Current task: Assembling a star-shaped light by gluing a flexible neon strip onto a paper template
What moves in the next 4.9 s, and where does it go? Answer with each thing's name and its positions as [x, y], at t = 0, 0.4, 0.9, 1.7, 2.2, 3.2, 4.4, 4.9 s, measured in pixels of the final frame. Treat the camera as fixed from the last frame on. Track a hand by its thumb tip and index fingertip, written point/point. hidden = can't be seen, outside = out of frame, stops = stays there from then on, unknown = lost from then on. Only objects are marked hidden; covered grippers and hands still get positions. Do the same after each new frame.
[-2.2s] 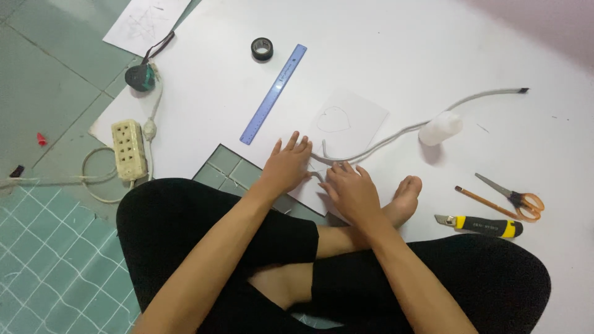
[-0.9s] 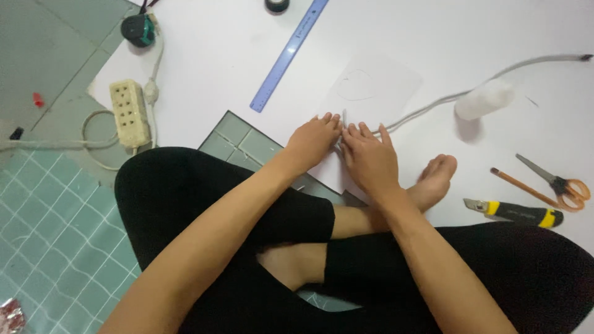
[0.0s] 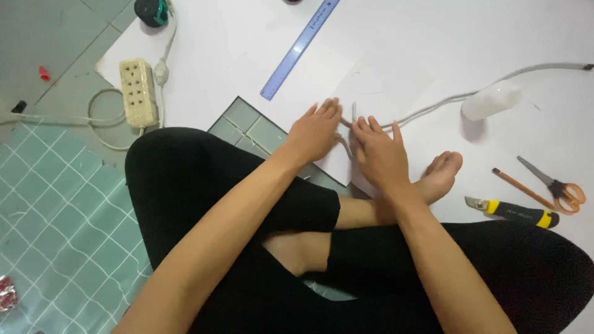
flexible white neon strip: [386, 126] [386, 126] [390, 126] [383, 126] [380, 124] [387, 138] [391, 108] [365, 93]
paper template with clear sheet: [368, 108] [368, 109] [370, 114] [364, 109] [362, 109] [338, 115] [335, 116] [343, 111]
left hand: [338, 137]/[341, 110] [337, 139]/[339, 110] [325, 141]/[336, 110] [327, 138]/[326, 134] [338, 122]/[322, 105] [305, 139]/[323, 85] [307, 140]/[321, 92] [322, 118]/[320, 104]
right hand: [354, 141]/[351, 124] [355, 140]/[351, 124] [361, 147]/[362, 124] [352, 153]/[354, 150] [338, 153]/[336, 139] [333, 142]/[332, 135] [344, 111]/[344, 112] [354, 91]/[355, 91]

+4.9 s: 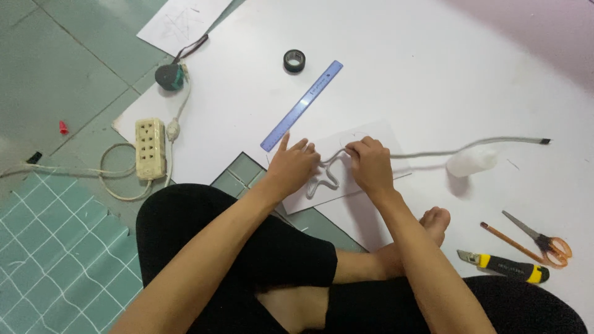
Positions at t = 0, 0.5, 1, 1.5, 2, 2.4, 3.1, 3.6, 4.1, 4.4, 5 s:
flexible white neon strip: [357, 151] [360, 140] [358, 149] [368, 147] [363, 147] [360, 150] [349, 157] [351, 152] [351, 192] [362, 192] [362, 184]
left hand: [318, 173]/[317, 160] [320, 164]/[324, 158] [317, 161]/[320, 160] [318, 159]/[320, 157] [312, 161]/[316, 152] [319, 163]/[321, 159] [312, 170]/[314, 162] stops
right hand: [347, 149]/[349, 149] [340, 146]/[342, 143] [345, 154]/[337, 152] [336, 163]/[329, 157] [335, 164]/[331, 147] [332, 171]/[330, 154] [360, 159]/[352, 148] [359, 149]/[356, 150] [356, 195]/[350, 191] [397, 174]/[397, 174] [455, 161]/[491, 158]

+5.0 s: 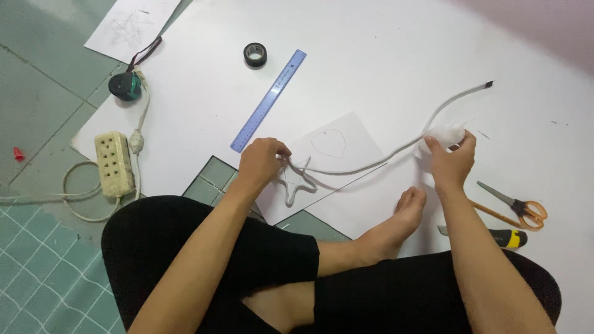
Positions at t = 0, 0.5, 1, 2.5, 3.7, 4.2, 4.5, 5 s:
translucent white glue bottle: [445, 137] [404, 105] [330, 142] [326, 146] [325, 147] [326, 147] [326, 146] [345, 126]
right hand: [426, 138]/[460, 132] [390, 116]/[415, 87] [338, 150]/[329, 122] [341, 156]/[320, 138] [340, 157]/[317, 139] [339, 157]/[318, 139] [339, 156]/[318, 140] [341, 135]/[344, 110]

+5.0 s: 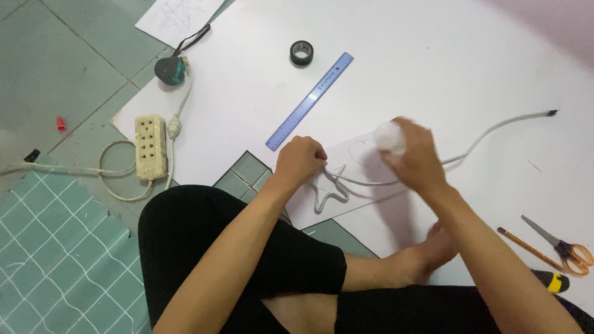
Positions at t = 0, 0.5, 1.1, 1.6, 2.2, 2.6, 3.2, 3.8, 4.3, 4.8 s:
flexible white neon strip: [369, 184] [370, 183] [371, 183] [367, 167] [369, 150] [368, 152] [382, 153] [379, 154] [381, 153] [388, 152]
translucent white glue bottle: [390, 138] [449, 127] stops
left hand: [321, 164]/[324, 160] [321, 164]/[324, 160] [320, 165]/[324, 160] [322, 167]/[327, 169] [326, 169]/[330, 166] [326, 169]/[329, 171] [328, 165]/[329, 169] [327, 167]/[330, 169] [331, 167]/[335, 167] [330, 166]/[335, 165]
right hand: [383, 147]/[390, 121] [434, 132]/[473, 120] [381, 166]/[402, 155] [358, 167]/[358, 165] [360, 151]/[355, 152] [361, 154]/[354, 155] [348, 169]/[342, 166] [348, 172]/[342, 150] [350, 169]/[344, 149] [357, 170]/[344, 155]

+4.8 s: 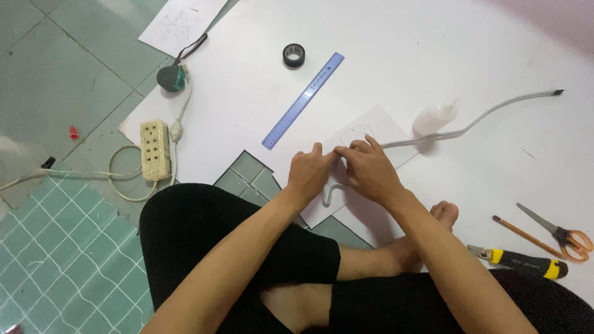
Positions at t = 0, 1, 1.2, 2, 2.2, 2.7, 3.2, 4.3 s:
flexible white neon strip: [379, 146] [369, 150] [370, 149] [363, 149] [356, 150] [356, 150] [361, 150] [361, 154]
left hand: [324, 161]/[328, 161] [322, 177]/[332, 161] [325, 176]/[331, 160] [325, 179]/[330, 160] [325, 174]/[327, 153] [322, 178]/[327, 158] [299, 170]/[301, 149] [321, 189]/[333, 150]
right hand: [349, 164]/[336, 150] [343, 171]/[338, 150] [343, 170]/[337, 150] [332, 168]/[332, 159] [331, 165]/[330, 154] [329, 170]/[330, 162] [342, 164]/[341, 154] [419, 159]/[428, 156]

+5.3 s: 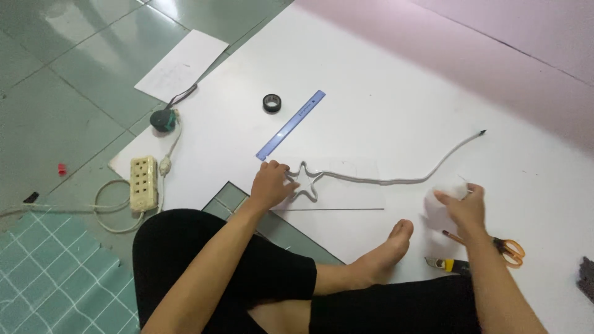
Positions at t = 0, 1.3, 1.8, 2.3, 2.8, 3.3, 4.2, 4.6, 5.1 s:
translucent white glue bottle: [449, 193] [427, 201] stops
left hand: [299, 185]/[287, 170] [307, 194]/[297, 162] [335, 177]/[331, 156] [332, 178]/[326, 154] [334, 181]/[331, 159] [330, 181]/[318, 156] [329, 182]/[320, 157] [306, 153]/[299, 135] [326, 171]/[323, 149]
right hand: [435, 193]/[465, 186] [414, 220]/[429, 224] [377, 190]/[387, 188] [354, 187]/[358, 182] [352, 187]/[356, 183] [353, 191]/[356, 187] [335, 179]/[338, 178] [334, 196]/[330, 177] [335, 194]/[329, 175]

